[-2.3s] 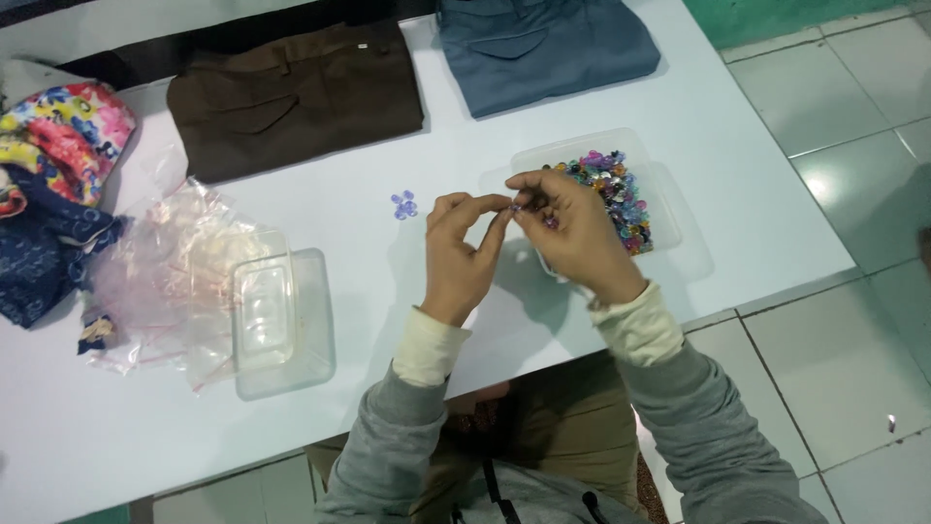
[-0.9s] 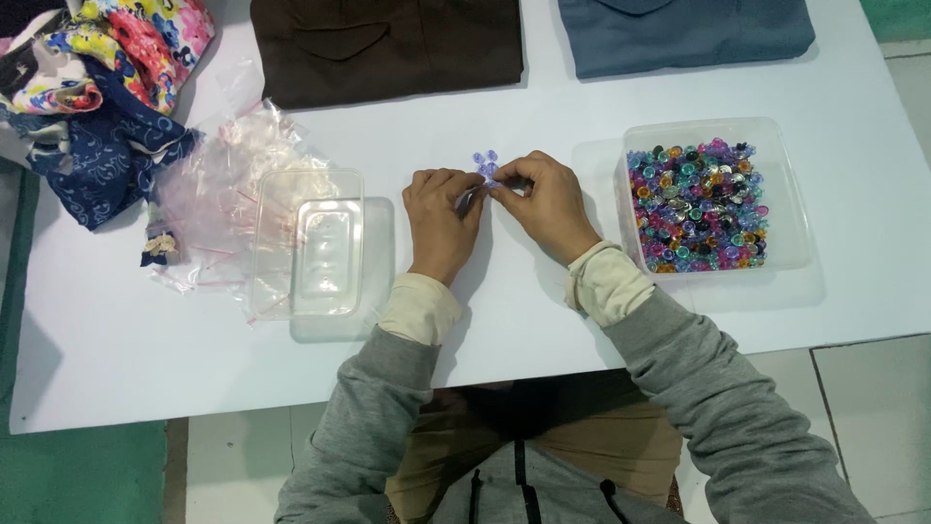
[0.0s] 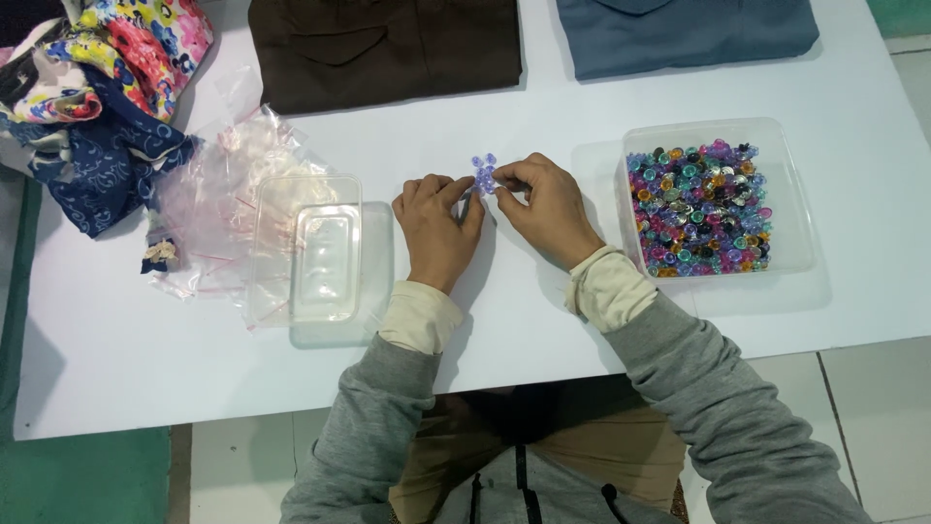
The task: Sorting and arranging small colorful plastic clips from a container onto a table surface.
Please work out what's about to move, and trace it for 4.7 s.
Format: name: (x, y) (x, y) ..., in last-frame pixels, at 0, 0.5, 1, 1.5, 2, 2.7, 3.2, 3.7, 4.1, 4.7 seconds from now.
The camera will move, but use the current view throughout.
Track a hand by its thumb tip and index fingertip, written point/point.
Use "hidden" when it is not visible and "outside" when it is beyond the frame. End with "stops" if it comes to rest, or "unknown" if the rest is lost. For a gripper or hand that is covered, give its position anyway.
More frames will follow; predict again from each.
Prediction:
small clear plastic container: (311, 250) (311, 250) (311, 250) (278, 304) (295, 305) (314, 262) stops
small clear zip bag: hidden hidden hidden hidden hidden hidden (168, 176) (235, 154) (406, 107) (466, 107)
left hand: (475, 198)/(471, 185) (473, 195)/(469, 172) (416, 171)/(405, 152) (337, 229)/(317, 192) (365, 256)/(368, 231) (193, 250)/(184, 241) (166, 190)/(166, 191) (201, 193)/(204, 184) (403, 132)/(408, 139) (474, 120)/(474, 121)
right hand: (500, 193)/(494, 178) (506, 188)/(497, 164) (495, 182)/(490, 163) (298, 157)/(301, 155) (303, 228)/(324, 227) (320, 185)/(315, 162) (187, 193)/(163, 183) (256, 138)/(251, 137) (428, 138)/(426, 113) (482, 128)/(470, 110)

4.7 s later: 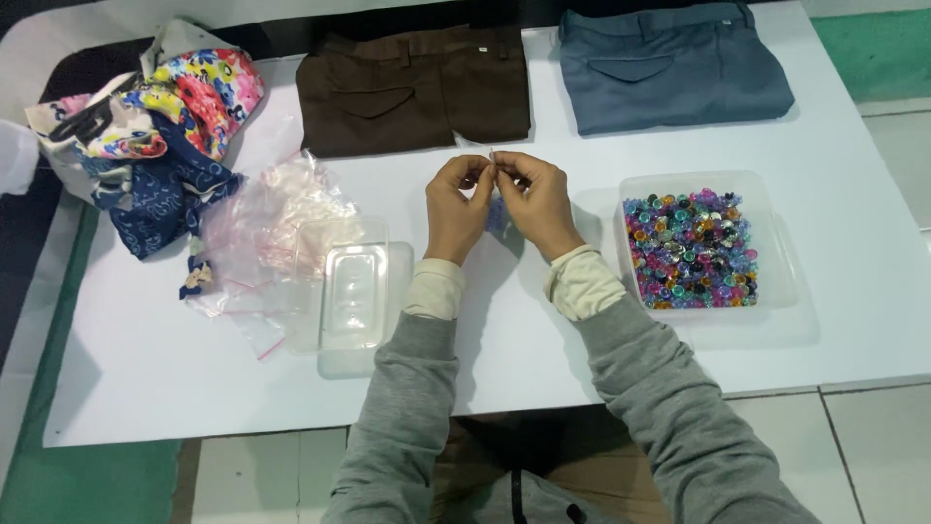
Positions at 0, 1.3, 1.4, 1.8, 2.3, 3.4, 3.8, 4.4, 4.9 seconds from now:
small clear zip bag: (486, 157) (463, 150) (472, 143) (487, 162) (481, 170) (476, 170) (455, 171) (456, 174) (473, 181)
left hand: (492, 168)/(492, 169) (479, 178)/(476, 183) (477, 179)/(474, 184) (487, 187)/(492, 133) (492, 188)/(480, 138) (487, 180)/(476, 148) (474, 178)/(454, 146) (477, 176)/(450, 148) (495, 188)/(467, 154)
right hand: (500, 175)/(490, 159) (488, 166)/(483, 160) (495, 160)/(492, 155) (493, 168)/(492, 163) (499, 167)/(496, 160) (509, 170)/(474, 169) (508, 198)/(476, 177) (502, 204)/(490, 200) (489, 167)/(479, 146)

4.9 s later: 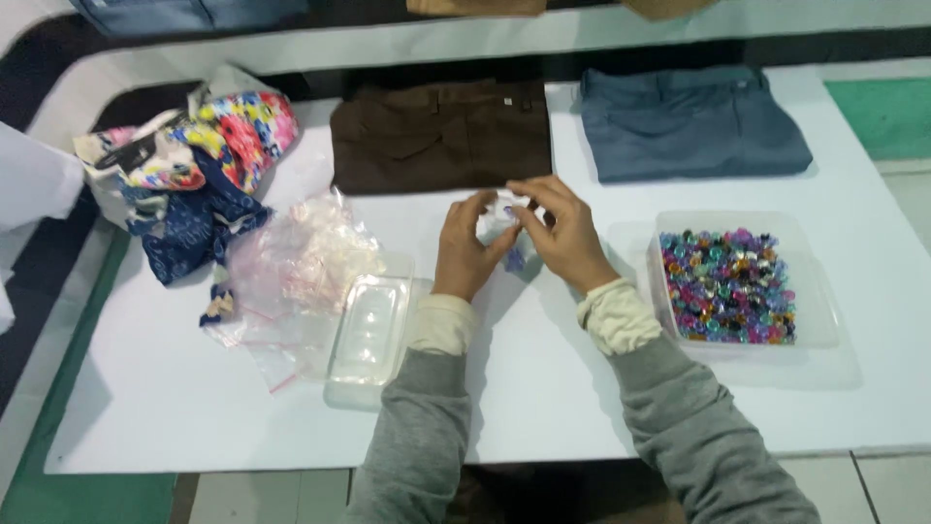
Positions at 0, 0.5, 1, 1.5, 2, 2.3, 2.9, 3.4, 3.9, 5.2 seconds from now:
small clear zip bag: (498, 221) (486, 216) (492, 216) (493, 216) (483, 214) (487, 214) (480, 209) (480, 212) (506, 223) (523, 233)
bunch of purple plastic clips: (514, 259) (516, 264) (513, 264) (513, 264) (513, 266) (485, 221) (479, 215) (477, 223) (506, 229) (527, 252)
left hand: (519, 229)/(493, 195) (507, 217)/(481, 195) (513, 220)/(490, 199) (515, 220)/(491, 197) (507, 215)/(477, 193) (511, 218)/(481, 191) (501, 209)/(470, 187) (502, 210)/(471, 188) (528, 227)/(505, 194) (520, 219)/(520, 219)
right hand: (515, 209)/(508, 188) (536, 259)/(503, 257) (528, 232)/(522, 227) (541, 206)/(524, 195) (528, 266)/(505, 264) (529, 241)/(518, 234) (528, 229)/(519, 216) (519, 269)/(512, 264) (527, 211)/(524, 187) (529, 212)/(523, 212)

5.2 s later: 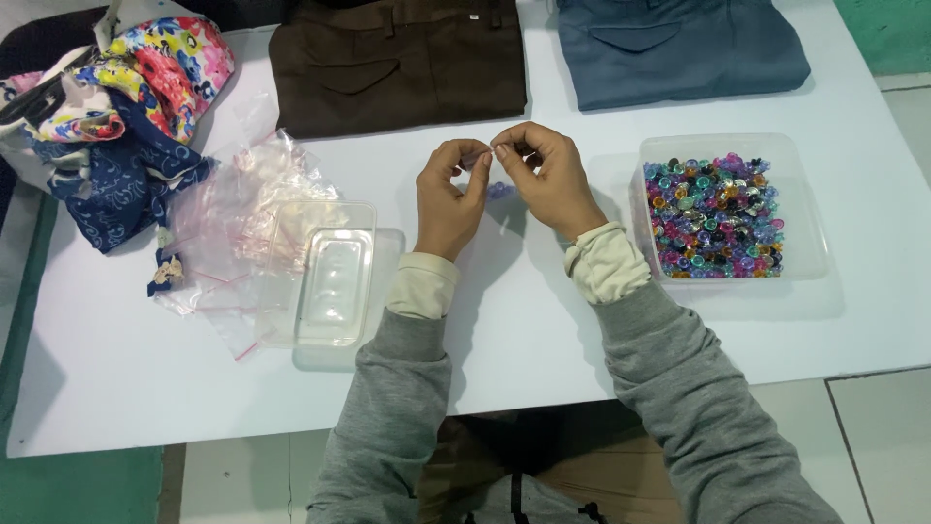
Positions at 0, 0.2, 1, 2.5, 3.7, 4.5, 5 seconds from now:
small clear zip bag: (493, 170) (491, 171) (494, 181) (487, 179) (324, 236) (334, 253) (337, 253)
bunch of purple plastic clips: (498, 191) (493, 196) (507, 201) (499, 179) (350, 246) hidden hidden
left hand: (489, 153)/(489, 154) (473, 149)/(477, 145) (495, 168)/(486, 165) (483, 187)/(482, 189) (294, 226)/(292, 237) (313, 248)/(306, 246) (313, 247)/(305, 248)
right hand: (499, 145)/(491, 146) (495, 161)/(488, 164) (499, 157)/(488, 160) (488, 181)/(475, 158) (334, 225)/(327, 211) (356, 244)/(360, 233) (353, 247)/(359, 234)

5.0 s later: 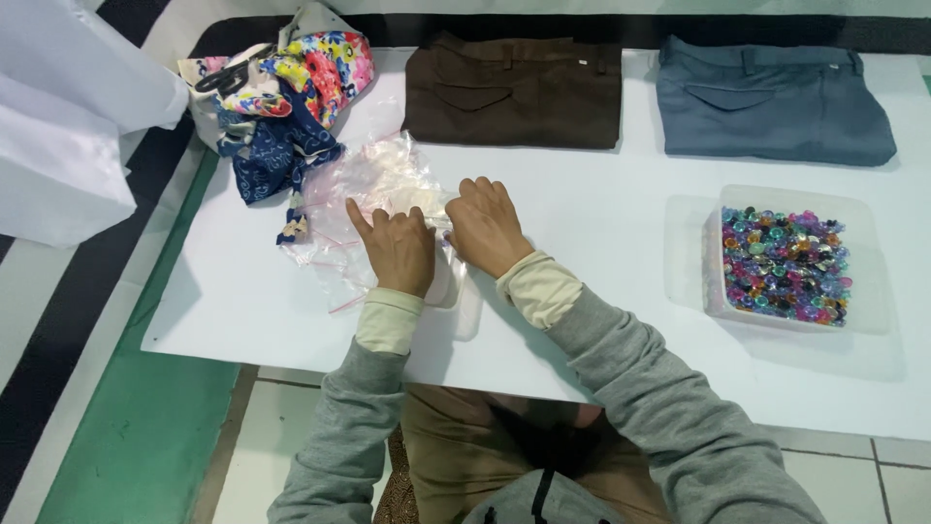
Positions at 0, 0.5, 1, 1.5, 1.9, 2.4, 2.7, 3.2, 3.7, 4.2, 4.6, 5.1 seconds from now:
left hand: (422, 228)/(415, 228) (420, 239)/(416, 240) (517, 231)/(516, 212) (763, 267)/(778, 250) (769, 252)/(774, 255) (754, 234)/(790, 226) (752, 229)/(788, 227) (746, 229)/(783, 223) (757, 242)/(779, 238) (815, 259)/(826, 250) (781, 269)/(779, 264) (767, 233)/(780, 226)
right hand: (455, 235)/(462, 224) (449, 248)/(458, 247) (522, 235)/(520, 229) (835, 278)/(835, 256) (811, 296)/(803, 275) (789, 273)/(781, 259) (808, 253)/(799, 240) (784, 267)/(775, 261) (795, 261)/(783, 248) (835, 259)/(841, 212) (855, 239)/(850, 229) (831, 236)/(814, 229)

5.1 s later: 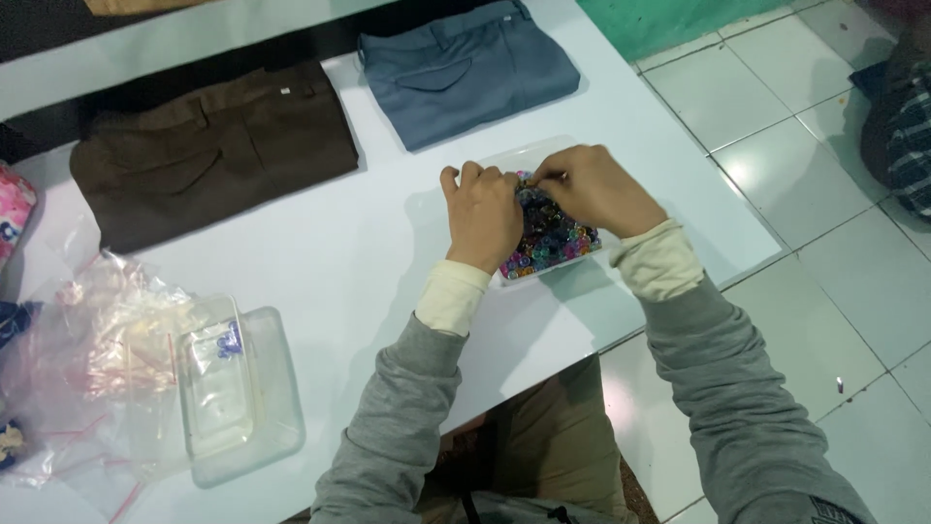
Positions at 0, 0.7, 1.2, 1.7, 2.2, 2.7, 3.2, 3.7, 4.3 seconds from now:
small purple plastic clip: hidden (537, 170) (553, 165) (517, 172) (474, 181) (366, 234) (338, 218) (325, 222) (313, 227)
left hand: (504, 197)/(511, 186) (526, 194)/(529, 185) (518, 186)/(525, 172) (499, 197)/(505, 189) (455, 179)/(458, 168) (346, 228)/(346, 218) (325, 235)/(323, 228) (315, 233)/(312, 229) (316, 235)/(312, 228)
right hand: (543, 182)/(532, 180) (541, 170)/(534, 173) (546, 178)/(532, 155) (543, 178)/(532, 164) (483, 175)/(473, 182) (368, 236)/(359, 226) (343, 223)/(337, 216) (329, 227)/(324, 222) (318, 232)/(312, 224)

